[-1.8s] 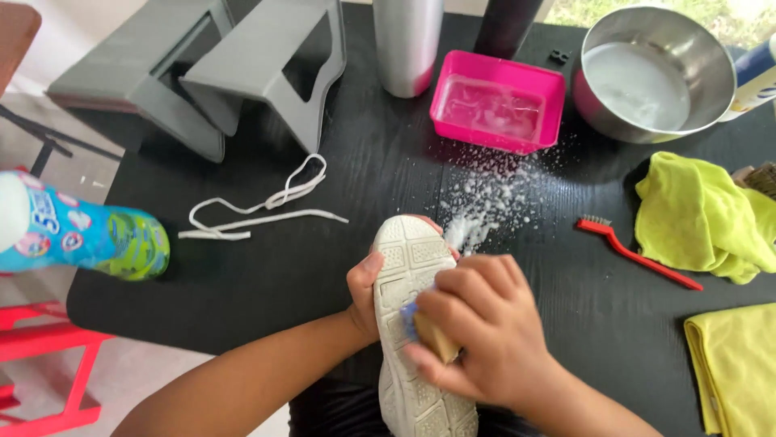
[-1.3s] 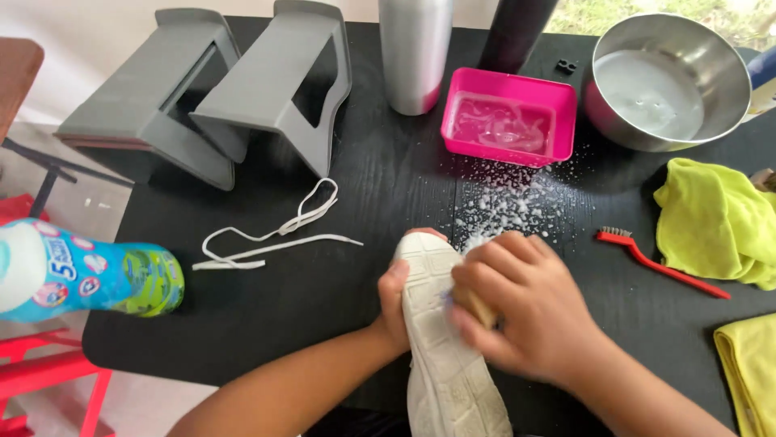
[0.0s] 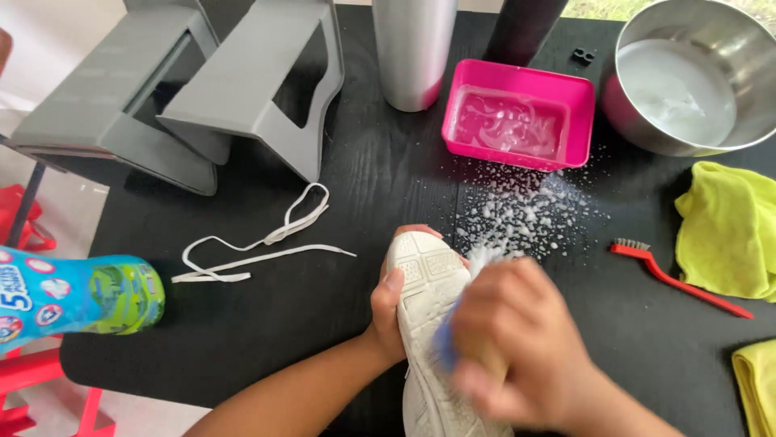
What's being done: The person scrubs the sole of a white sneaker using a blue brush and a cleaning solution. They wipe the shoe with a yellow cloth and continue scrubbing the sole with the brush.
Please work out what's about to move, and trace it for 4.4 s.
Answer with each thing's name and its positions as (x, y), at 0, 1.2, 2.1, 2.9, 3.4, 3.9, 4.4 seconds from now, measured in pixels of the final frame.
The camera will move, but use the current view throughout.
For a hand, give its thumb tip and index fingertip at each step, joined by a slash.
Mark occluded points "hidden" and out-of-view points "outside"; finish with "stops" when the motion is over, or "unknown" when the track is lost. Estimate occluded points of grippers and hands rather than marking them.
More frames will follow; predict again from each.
wooden brush with blue bristles: (470, 346) (481, 310) (473, 323) (462, 323) (479, 290) (490, 270) (470, 326)
left hand: (394, 273)/(435, 241) (396, 266)/(437, 235) (402, 272)/(436, 237) (383, 263)/(426, 233) (380, 263)/(423, 233) (383, 266)/(422, 233) (377, 273)/(419, 233)
right hand: (452, 347)/(454, 316) (469, 329)/(465, 288) (462, 358)/(454, 279) (440, 362)/(454, 284) (451, 325)/(467, 266) (456, 304)/(471, 252) (449, 356)/(456, 287)

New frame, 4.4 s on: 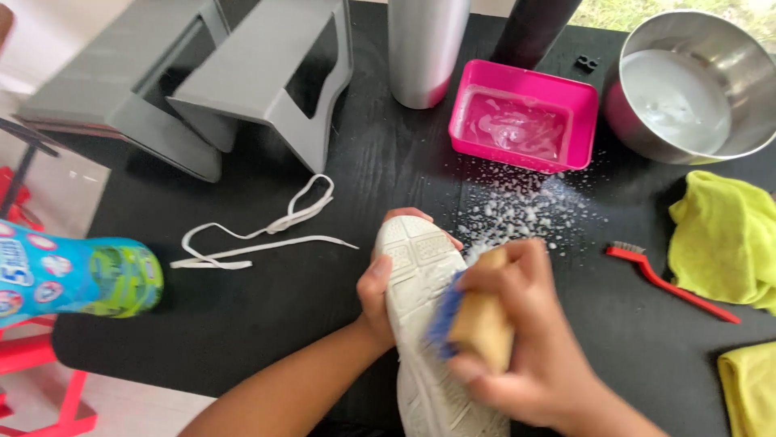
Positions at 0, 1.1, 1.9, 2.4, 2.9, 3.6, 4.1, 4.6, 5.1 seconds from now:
white sneaker: (434, 330) (436, 327) (440, 327) (454, 340) (465, 343) (466, 343) (464, 341) (454, 332) (440, 329)
wooden brush with blue bristles: (477, 316) (501, 279) (501, 275) (481, 296) (486, 270) (487, 281) (500, 259) (499, 288) (480, 313)
left hand: (386, 262)/(427, 226) (381, 265)/(418, 223) (389, 267)/(423, 224) (420, 277)/(433, 232) (426, 271)/(439, 239) (427, 276)/(442, 241) (423, 271)/(439, 241) (403, 272)/(433, 228) (394, 271)/(422, 226)
right hand: (456, 344)/(463, 278) (474, 314)/(483, 259) (476, 313)/(483, 255) (464, 316)/(464, 267) (466, 283)/(474, 247) (465, 298)/(471, 261) (474, 278)/(483, 247) (474, 313)/(474, 268) (456, 342)/(465, 285)

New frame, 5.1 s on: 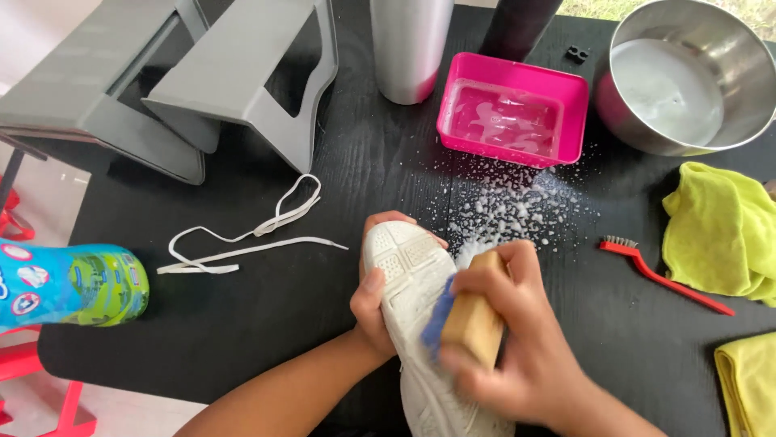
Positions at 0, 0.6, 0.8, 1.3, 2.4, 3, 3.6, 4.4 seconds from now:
white sneaker: (428, 333) (431, 327) (431, 325) (446, 335) (450, 342) (446, 343) (449, 337) (437, 335)
wooden brush with blue bristles: (469, 316) (500, 288) (481, 323) (492, 264) (486, 253) (467, 290) (490, 254) (493, 265)
left hand: (379, 274)/(410, 226) (362, 268)/(407, 220) (380, 268)/(426, 222) (400, 264)/(427, 226) (408, 264)/(426, 235) (413, 269)/(429, 235) (402, 270)/(425, 228) (384, 268)/(409, 226)
right hand: (444, 346)/(454, 286) (472, 319)/(482, 262) (461, 363)/(470, 285) (456, 308)/(471, 252) (456, 276)/(470, 238) (441, 315)/(452, 262) (456, 283)/(473, 238) (464, 303)/(474, 255)

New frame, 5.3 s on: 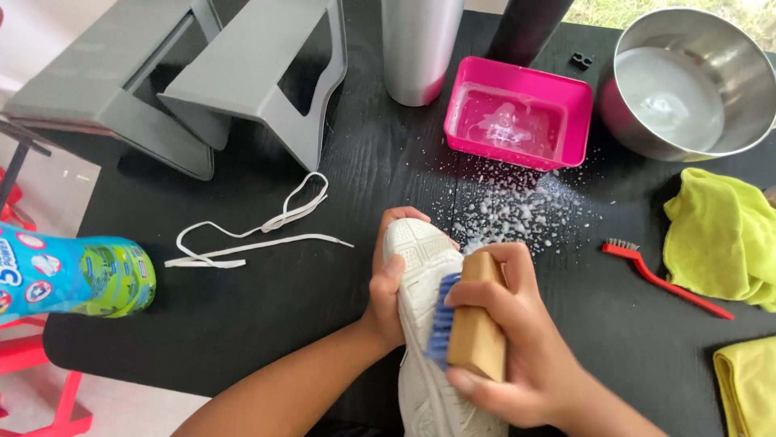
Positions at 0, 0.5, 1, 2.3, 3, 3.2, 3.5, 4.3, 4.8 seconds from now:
white sneaker: (434, 333) (441, 335) (437, 332) (425, 345) (426, 345) (435, 338) (422, 340) (405, 338) (402, 343)
wooden brush with blue bristles: (472, 320) (477, 282) (499, 263) (464, 306) (462, 313) (494, 263) (489, 284) (493, 286) (492, 294)
left hand: (400, 260)/(423, 226) (398, 260)/(419, 225) (389, 256)/(420, 224) (419, 259)/(448, 244) (420, 259)/(451, 243) (413, 260)/(443, 241) (407, 261)/(454, 247) (404, 257)/(457, 251) (413, 255)/(462, 256)
right hand: (461, 366)/(451, 297) (462, 324)/(460, 270) (471, 302)/(479, 251) (442, 347)/(448, 281) (438, 346)/(448, 280) (461, 301)/(472, 252) (456, 333)/(468, 272) (464, 345)/(470, 284) (461, 353)/(468, 290)

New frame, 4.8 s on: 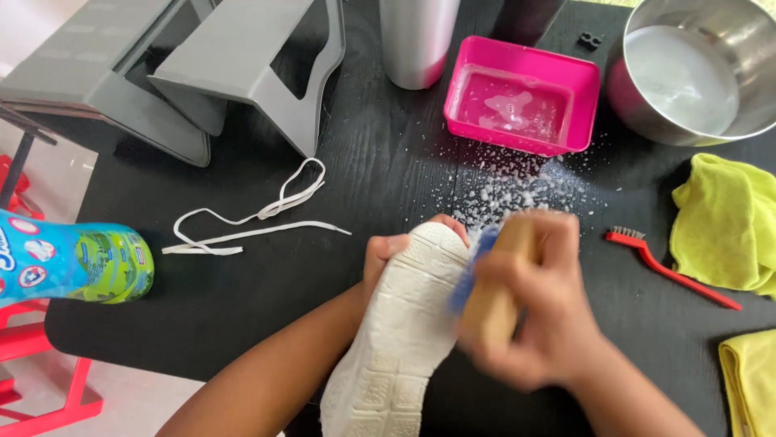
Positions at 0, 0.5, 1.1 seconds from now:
white sneaker: (398, 334) (386, 348) (400, 343)
wooden brush with blue bristles: (491, 285) (433, 341) (473, 251)
right hand: (458, 345)/(467, 281) (420, 400)/(422, 313) (435, 305)/(448, 245)

